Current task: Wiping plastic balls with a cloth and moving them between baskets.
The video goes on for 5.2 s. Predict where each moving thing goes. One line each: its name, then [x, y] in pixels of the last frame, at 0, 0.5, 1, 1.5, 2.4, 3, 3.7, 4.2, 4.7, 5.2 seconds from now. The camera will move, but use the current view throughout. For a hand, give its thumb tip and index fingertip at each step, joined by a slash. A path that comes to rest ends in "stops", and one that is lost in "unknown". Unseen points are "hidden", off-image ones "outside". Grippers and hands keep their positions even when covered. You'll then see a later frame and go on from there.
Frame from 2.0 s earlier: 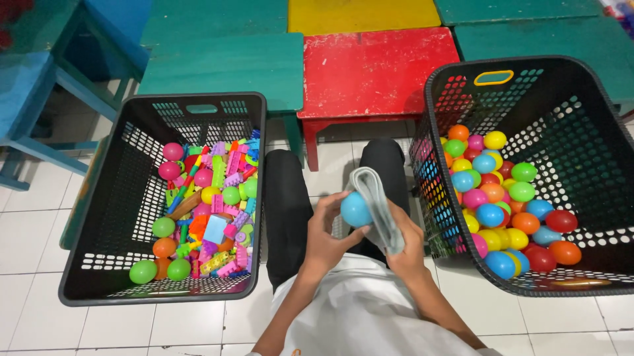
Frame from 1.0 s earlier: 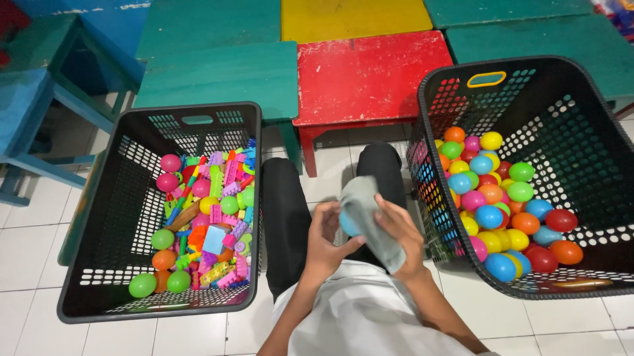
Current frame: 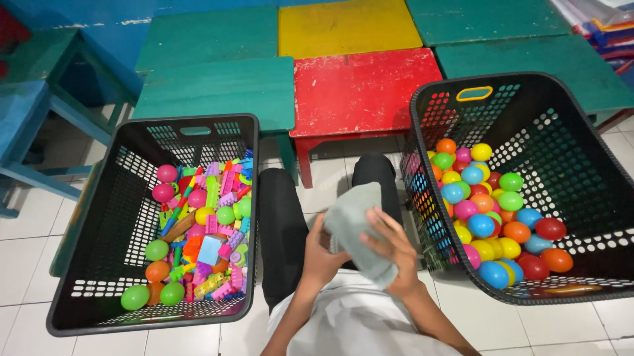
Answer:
folded grey cloth: [359, 229] [354, 234] [353, 237] [353, 242] [366, 222] [355, 228] [342, 236] [346, 228] [359, 227] [390, 227]
light blue plastic ball: hidden hidden hidden hidden [343, 227] [336, 229] hidden hidden [341, 228] [373, 235]
left hand: [359, 242]/[343, 215] [354, 236]/[345, 218] [356, 237]/[344, 219] [356, 237]/[341, 216] [359, 247]/[336, 212] [355, 243]/[335, 208] [347, 239]/[330, 212] [354, 241]/[335, 211] [356, 243]/[337, 210] [383, 255]/[370, 218]
right hand: [372, 265]/[362, 238] [361, 273]/[353, 250] [358, 276]/[352, 252] [357, 277]/[349, 255] [373, 257]/[367, 216] [357, 256]/[356, 225] [346, 282]/[336, 254] [355, 266]/[344, 233] [363, 249]/[357, 218] [396, 238]/[395, 221]

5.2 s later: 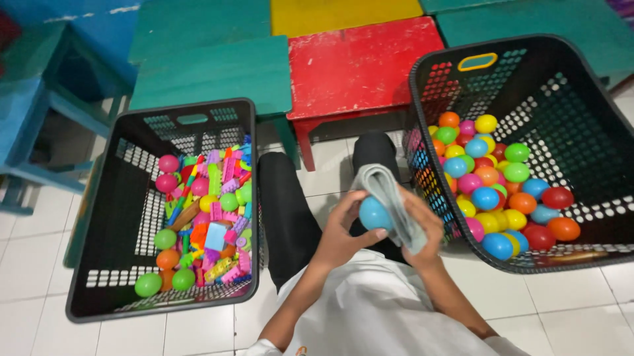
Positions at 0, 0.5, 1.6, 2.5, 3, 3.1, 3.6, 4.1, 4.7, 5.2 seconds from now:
folded grey cloth: [392, 205] [607, 220] outside [350, 219] [262, 224] [258, 220] [195, 191] [207, 168] [311, 138] [337, 157]
light blue plastic ball: [374, 214] [468, 219] [488, 258] [474, 227] stops
green plastic ball: [148, 285] [148, 285] [148, 285] [148, 285] [148, 285] [148, 285] [148, 285] [182, 248] [249, 176] [330, 176]
left hand: [386, 233]/[372, 196] [485, 230]/[490, 198] [506, 254]/[512, 216] [343, 232]/[339, 220] [251, 235]/[247, 232] [234, 233]/[234, 231] [104, 221]/[100, 218] [98, 273]/[104, 264] [185, 179]/[168, 143] [297, 187]/[269, 154]
right hand: [399, 215]/[397, 198] [614, 245]/outside outside [373, 237]/[364, 215] [279, 233]/[274, 209] [268, 221]/[268, 204] [207, 184]/[201, 172] [213, 164]/[214, 152] [313, 150]/[321, 141] [335, 178]/[345, 161]

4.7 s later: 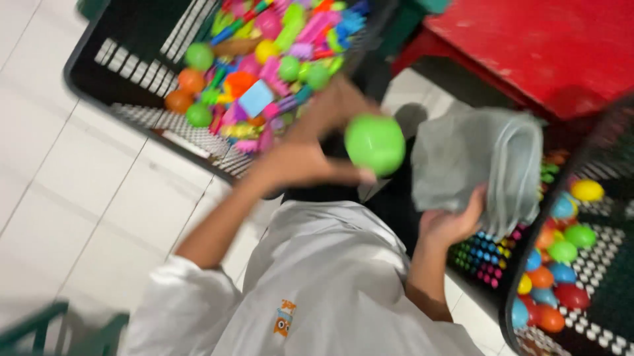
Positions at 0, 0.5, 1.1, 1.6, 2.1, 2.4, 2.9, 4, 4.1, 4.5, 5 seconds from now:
folded grey cloth: [478, 168] [504, 231] [480, 214] [488, 229] [476, 232] [467, 256] [472, 255] [489, 269] [481, 280] [484, 256] [496, 265]
green plastic ball: [374, 143] [457, 215] [454, 213] [453, 212] [444, 212] [436, 210] [424, 207] [425, 212] [427, 212] [436, 210] [434, 219]
left hand: [371, 176]/[381, 110] [469, 265]/[473, 209] [465, 255]/[475, 207] [467, 261]/[477, 211] [461, 263]/[470, 213] [455, 248]/[464, 208] [453, 250]/[463, 207] [460, 264]/[467, 219] [454, 264]/[463, 223] [469, 274]/[473, 211] [468, 281]/[464, 223]
right hand: [474, 187]/[484, 176] [482, 247]/[507, 240] [472, 230]/[491, 221] [477, 256]/[492, 235] [462, 267]/[485, 240] [464, 291]/[493, 261] [461, 295]/[479, 255] [482, 306]/[502, 264] [471, 314]/[490, 282] [477, 289]/[488, 253] [495, 306]/[504, 255]

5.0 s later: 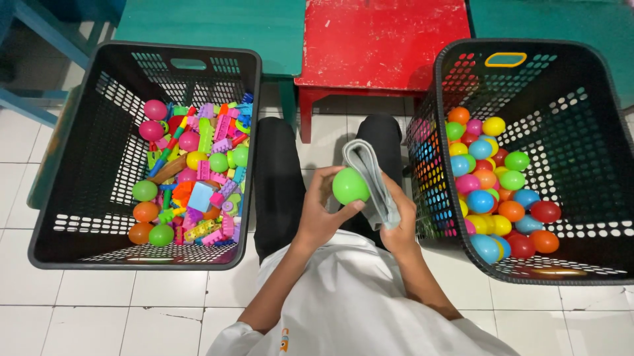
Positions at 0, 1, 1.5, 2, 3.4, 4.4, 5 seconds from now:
folded grey cloth: [372, 182] [360, 190] [355, 199] [354, 194] [367, 180] [361, 189] [369, 186]
left hand: [365, 205]/[343, 169] [365, 208]/[340, 171] [360, 206]/[340, 171] [356, 195]/[345, 166] [363, 207]/[335, 171] [353, 195]/[338, 183] [355, 202]/[327, 175]
right hand: [385, 209]/[378, 173] [364, 223]/[367, 189] [362, 235]/[357, 204] [364, 238]/[362, 194] [375, 197]/[370, 171] [369, 222]/[363, 187] [375, 212]/[371, 181]

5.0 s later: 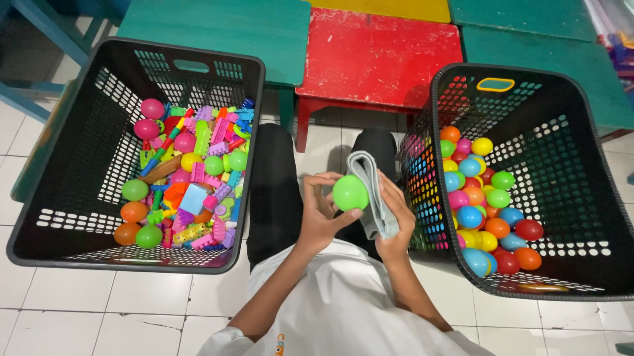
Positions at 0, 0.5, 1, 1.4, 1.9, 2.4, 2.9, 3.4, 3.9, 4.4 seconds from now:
folded grey cloth: [373, 194] [373, 193] [367, 196] [362, 205] [371, 205] [543, 235] [586, 291] [581, 299] [524, 243] [336, 194]
green plastic ball: [350, 194] [352, 193] [350, 202] [369, 211] [394, 222] [422, 235] [464, 240] [442, 176] [442, 176] hidden
left hand: [358, 210]/[331, 181] [365, 212]/[343, 177] [367, 220]/[349, 184] [364, 212]/[349, 175] [370, 216]/[357, 181] [442, 246]/[451, 213] [501, 259]/[508, 228] [503, 266]/[513, 233] [432, 226]/[437, 217] [281, 207]/[285, 195]
right hand: [379, 220]/[375, 189] [374, 225]/[375, 194] [371, 231]/[373, 198] [363, 246]/[358, 215] [373, 245]/[373, 205] [553, 267]/[584, 244] [596, 303]/[615, 313] [594, 309]/[611, 314] [547, 281]/[560, 250] [347, 191]/[344, 171]

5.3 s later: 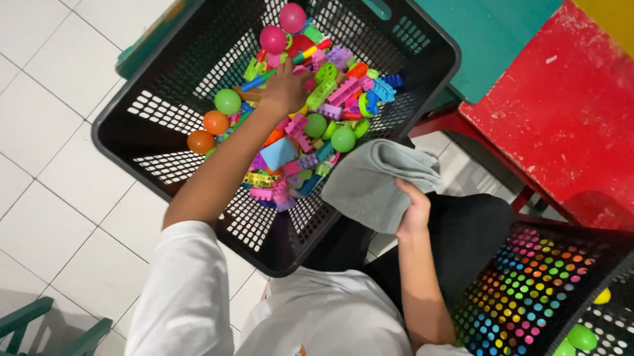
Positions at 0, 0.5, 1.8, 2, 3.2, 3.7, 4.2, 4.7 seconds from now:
folded grey cloth: [378, 183] [432, 205] outside outside outside outside outside outside
pink plastic ball: [325, 84] [334, 75] [418, 250] [438, 291] [437, 267] [427, 264] [417, 262] hidden
left hand: [308, 90]/[314, 74] [349, 92]/[348, 66] outside outside/[497, 355] [457, 337]/[474, 306] [455, 343]/[462, 313] [455, 343]/[464, 303] outside/[487, 312]
right hand: [401, 182]/[395, 172] [453, 208]/[449, 189] outside outside outside outside outside outside

